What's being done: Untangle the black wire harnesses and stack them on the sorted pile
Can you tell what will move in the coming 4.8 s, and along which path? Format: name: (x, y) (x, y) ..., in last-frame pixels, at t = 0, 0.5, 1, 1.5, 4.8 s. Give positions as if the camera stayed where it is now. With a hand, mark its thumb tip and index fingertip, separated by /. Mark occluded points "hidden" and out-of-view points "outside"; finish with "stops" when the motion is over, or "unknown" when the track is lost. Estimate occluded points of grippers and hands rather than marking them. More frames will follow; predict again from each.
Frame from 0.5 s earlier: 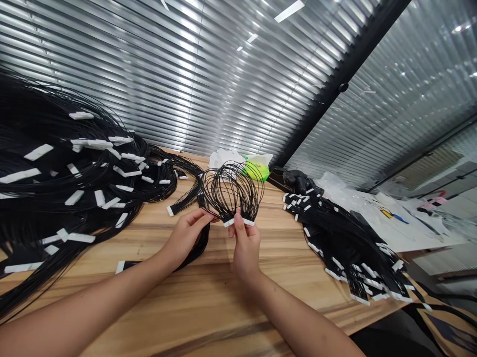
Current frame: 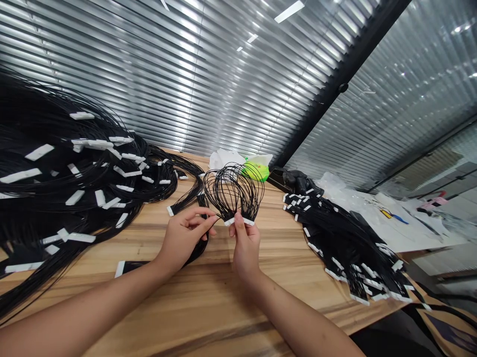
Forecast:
black wire harness with white connectors: (233, 194) (233, 196) (229, 197) (236, 195) (191, 214)
left hand: (219, 218)/(215, 216) (218, 217)/(216, 219) (208, 214)/(205, 221) (203, 212)/(202, 215) unknown
right hand: (238, 212)/(234, 226) (233, 215)/(229, 222) (229, 216)/(225, 225) (242, 208)/(240, 224) (216, 222)/(215, 234)

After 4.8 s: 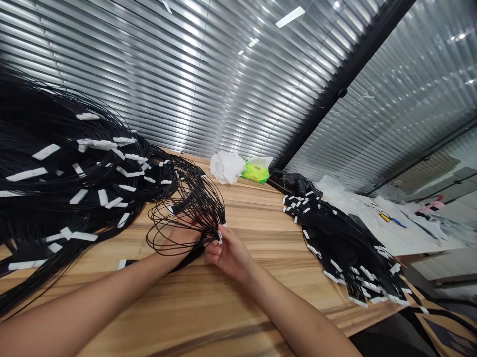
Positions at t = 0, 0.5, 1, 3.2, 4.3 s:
black wire harness with white connectors: (192, 214) (197, 213) (201, 210) (208, 205) (200, 212)
right hand: (217, 223)/(216, 234) (211, 226)/(208, 244) (214, 224)/(212, 243) (222, 217)/(220, 234) (214, 221)/(214, 240)

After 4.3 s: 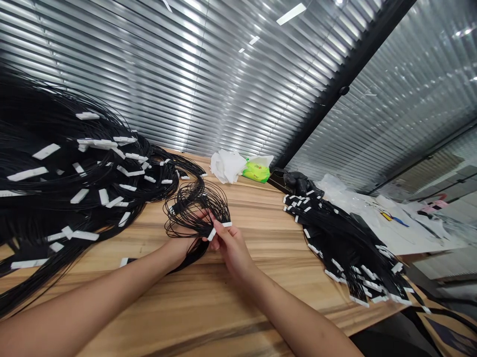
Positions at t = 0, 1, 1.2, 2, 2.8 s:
black wire harness with white connectors: (200, 211) (235, 194) (234, 195) stops
left hand: (220, 215)/(214, 221) (218, 214)/(218, 215) (219, 215)/(220, 214) (218, 214)/(218, 216) (207, 211)/(206, 216)
right hand: (215, 220)/(214, 240) (239, 210)/(237, 228) (238, 211)/(235, 226) (235, 213)/(231, 222) (234, 214)/(229, 220)

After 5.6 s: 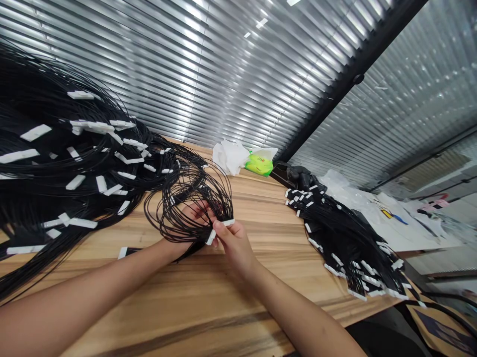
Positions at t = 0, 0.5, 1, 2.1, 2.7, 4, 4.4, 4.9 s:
black wire harness with white connectors: (194, 205) (198, 204) (217, 188) (232, 187) (231, 188) (229, 189) (229, 185) (233, 184)
left hand: (225, 215)/(218, 212) (219, 211)/(215, 209) (223, 209)/(222, 203) (217, 204)/(216, 203) (216, 203)/(213, 207) (220, 207)/(216, 209) (220, 210)/(219, 210) (219, 207)/(223, 202)
right hand: (215, 220)/(209, 229) (216, 217)/(211, 228) (231, 206)/(225, 215) (234, 204)/(232, 220) (234, 205)/(228, 208) (232, 204)/(229, 216) (230, 203)/(225, 206) (233, 202)/(228, 202)

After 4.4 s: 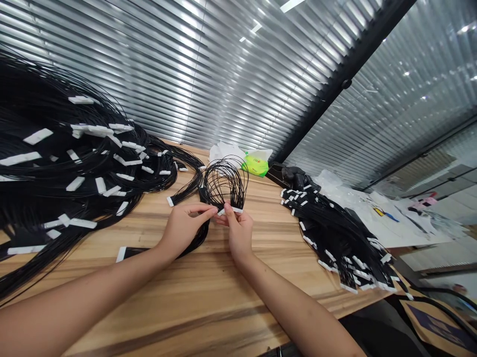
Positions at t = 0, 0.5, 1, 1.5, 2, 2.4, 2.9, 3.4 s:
black wire harness with white connectors: (225, 185) (229, 184) (227, 186) (225, 190) (225, 189) (222, 187) (216, 191) (201, 207)
left hand: (216, 210)/(216, 209) (216, 207)/(220, 202) (219, 206)/(218, 208) (216, 206)/(214, 208) (203, 198)/(203, 204) (197, 196)/(197, 204) (196, 195)/(202, 186) (214, 212)/(214, 206)
right hand: (226, 203)/(222, 205) (229, 201)/(225, 202) (228, 202)/(222, 206) (225, 204)/(220, 206) (228, 202)/(224, 206) (233, 196)/(234, 206) (232, 207)/(232, 213) (224, 210)/(220, 218)

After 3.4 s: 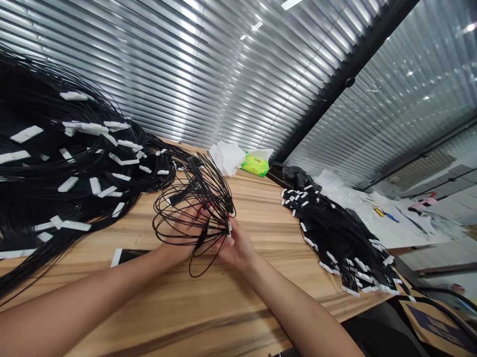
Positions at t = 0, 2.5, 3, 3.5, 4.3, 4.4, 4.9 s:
black wire harness with white connectors: (200, 208) (194, 205) (192, 205) (211, 193) (232, 188) (232, 188) (227, 187)
right hand: (224, 212)/(220, 220) (212, 214)/(206, 226) (213, 216)/(206, 229) (225, 206)/(218, 220) (236, 202)/(230, 213) (234, 203)/(227, 208) (229, 206)/(223, 206)

